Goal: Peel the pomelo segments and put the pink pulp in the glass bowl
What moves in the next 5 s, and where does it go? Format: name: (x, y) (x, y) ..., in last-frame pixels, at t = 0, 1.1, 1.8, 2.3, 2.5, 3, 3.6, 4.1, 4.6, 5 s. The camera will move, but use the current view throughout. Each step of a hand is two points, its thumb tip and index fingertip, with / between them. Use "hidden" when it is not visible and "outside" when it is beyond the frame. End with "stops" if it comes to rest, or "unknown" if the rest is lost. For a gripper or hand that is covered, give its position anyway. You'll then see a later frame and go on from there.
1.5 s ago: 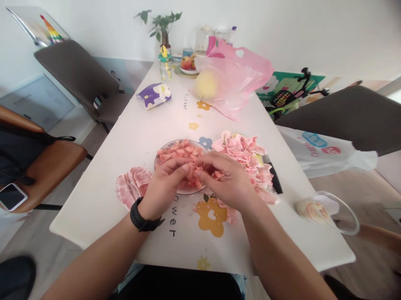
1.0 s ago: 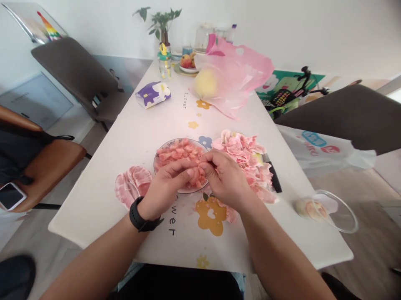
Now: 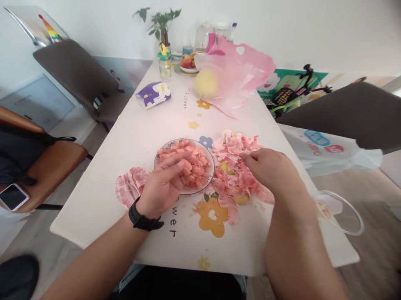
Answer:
small piece of pomelo pulp with membrane: (187, 169) (190, 171) (195, 171) (193, 171) (196, 171) (201, 166) (194, 167) (192, 168) (200, 163) (197, 166)
right hand: (247, 155)/(245, 163) (193, 177)/(184, 163) (195, 175)/(192, 170) (194, 172)/(189, 173) (200, 169)/(191, 172) (204, 163)/(194, 163) (198, 165)/(189, 162) (191, 169)/(186, 168) (202, 160)/(196, 157) (197, 164)/(190, 158)

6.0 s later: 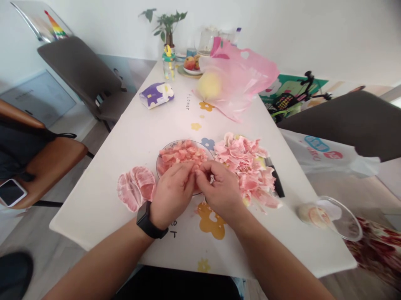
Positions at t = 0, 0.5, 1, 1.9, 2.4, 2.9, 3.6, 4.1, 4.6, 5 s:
small piece of pomelo pulp with membrane: (195, 169) (196, 168) (198, 170) (198, 177) (199, 174) (199, 172) (208, 163) (208, 163) (199, 169) (197, 173)
left hand: (192, 171)/(199, 166) (192, 170)/(196, 162) (196, 175)/(201, 168) (198, 169)/(196, 181) (195, 166)/(196, 175) (191, 162)/(195, 173) (181, 167)/(185, 161) (186, 168)/(186, 162) (196, 170)/(201, 171) (199, 170)/(202, 172)
right hand: (198, 171)/(201, 179) (201, 171)/(198, 174) (201, 174)/(203, 180) (204, 178)/(208, 185) (201, 177)/(206, 180) (203, 169)/(208, 172) (212, 164)/(216, 165) (212, 164)/(216, 166) (197, 176)/(203, 178) (200, 177)/(202, 185)

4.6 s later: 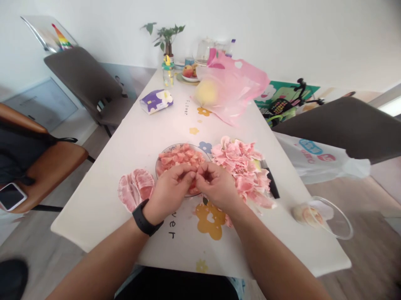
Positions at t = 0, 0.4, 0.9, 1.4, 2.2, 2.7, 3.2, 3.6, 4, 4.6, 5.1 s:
large peeled pomelo chunk: (135, 188) (135, 188) (135, 188) (135, 188) (135, 188) (135, 188) (135, 188) (135, 188) (139, 189) (146, 208) (157, 212)
small piece of pomelo pulp with membrane: (196, 171) (194, 175) (195, 172) (196, 171) (197, 176) (211, 162) hidden hidden hidden hidden hidden
left hand: (193, 172)/(198, 173) (196, 172)/(199, 174) (193, 170)/(195, 166) (192, 174)/(198, 170) (193, 170)/(194, 172) (182, 170)/(188, 157) (185, 169)/(189, 155) (159, 149)/(159, 142) (135, 184)/(130, 188) (145, 200)/(141, 186) (155, 210)/(153, 197)
right hand: (195, 177)/(200, 179) (197, 178)/(199, 186) (197, 176)/(197, 173) (197, 176)/(198, 179) (199, 180)/(203, 182) (213, 159)/(215, 160) (260, 152)/(253, 155) (236, 162)/(229, 164) (183, 192)/(175, 177) (153, 211)/(156, 181) (168, 208)/(168, 206)

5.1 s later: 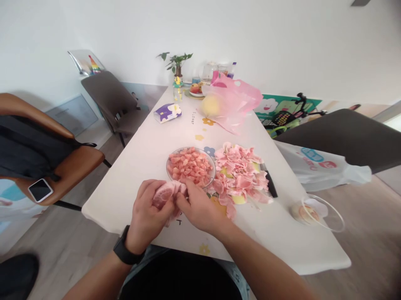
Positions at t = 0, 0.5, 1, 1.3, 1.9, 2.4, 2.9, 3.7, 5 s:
large peeled pomelo chunk: (169, 197) (175, 191) (180, 197) (187, 190) (192, 187) (192, 191) (193, 195) (139, 177) (139, 166)
whole pomelo segment with membrane: hidden hidden hidden hidden (212, 186) (216, 193) (240, 203) (246, 180) (247, 175)
left hand: (167, 195)/(166, 184) (171, 192)/(169, 180) (190, 200)/(186, 180) (192, 197)/(190, 176) (202, 190)/(200, 176) (196, 187)/(201, 179) (186, 179)/(199, 186) (135, 164)/(138, 170) (231, 179)/(229, 184)
right hand: (178, 194)/(177, 194) (185, 191)/(183, 184) (185, 201)/(180, 192) (195, 199)/(190, 184) (206, 190)/(201, 178) (212, 198)/(206, 182) (222, 200)/(224, 188) (243, 169)/(244, 175) (239, 167)/(234, 178)

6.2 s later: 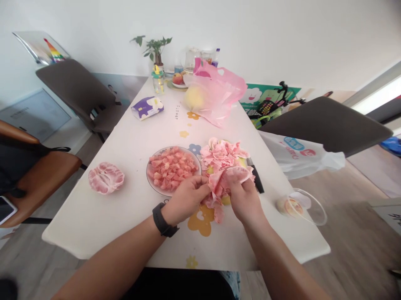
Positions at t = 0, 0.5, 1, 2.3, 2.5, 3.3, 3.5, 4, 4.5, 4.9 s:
whole pomelo segment with membrane: (227, 179) (215, 189) (213, 187) (200, 184) (199, 180) (192, 174) (195, 175) (203, 175) (211, 182) (210, 178)
left hand: (215, 186)/(210, 193) (219, 182)/(220, 179) (213, 188)/(212, 175) (214, 186)/(203, 176) (212, 184)/(204, 179) (200, 173)/(193, 165) (202, 175)/(198, 170) (202, 177)/(196, 170) (219, 189)/(203, 177) (207, 180)/(203, 169)
right hand: (226, 169)/(227, 184) (215, 169)/(215, 187) (223, 181)/(218, 177) (216, 175)/(222, 183) (219, 173)/(223, 180) (234, 172)/(233, 172) (233, 178)/(232, 187) (221, 180)/(223, 172) (224, 182)/(226, 172) (225, 179)/(230, 168)

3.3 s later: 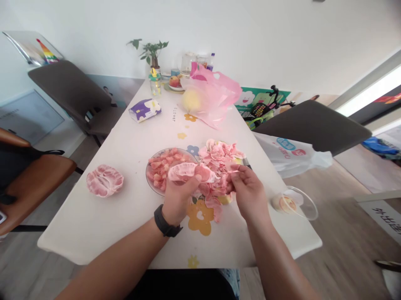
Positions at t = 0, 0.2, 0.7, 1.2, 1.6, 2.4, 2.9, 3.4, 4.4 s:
whole pomelo segment with membrane: (192, 174) (195, 175) (203, 176) (210, 182) (209, 178) (210, 185) (210, 190) (211, 193) (216, 198)
left hand: (200, 173)/(193, 166) (202, 175)/(197, 170) (202, 178)/(196, 171) (219, 189)/(203, 177) (207, 181)/(202, 170) (213, 198)/(215, 178) (211, 203)/(218, 181) (214, 202)/(217, 181) (217, 208)/(214, 209)
right hand: (232, 172)/(230, 172) (231, 178)/(230, 187) (220, 180)/(222, 173) (223, 181)/(224, 172) (223, 179)/(228, 168) (221, 184)/(215, 181) (223, 190)/(223, 195) (221, 194)/(222, 201) (224, 201)/(226, 202)

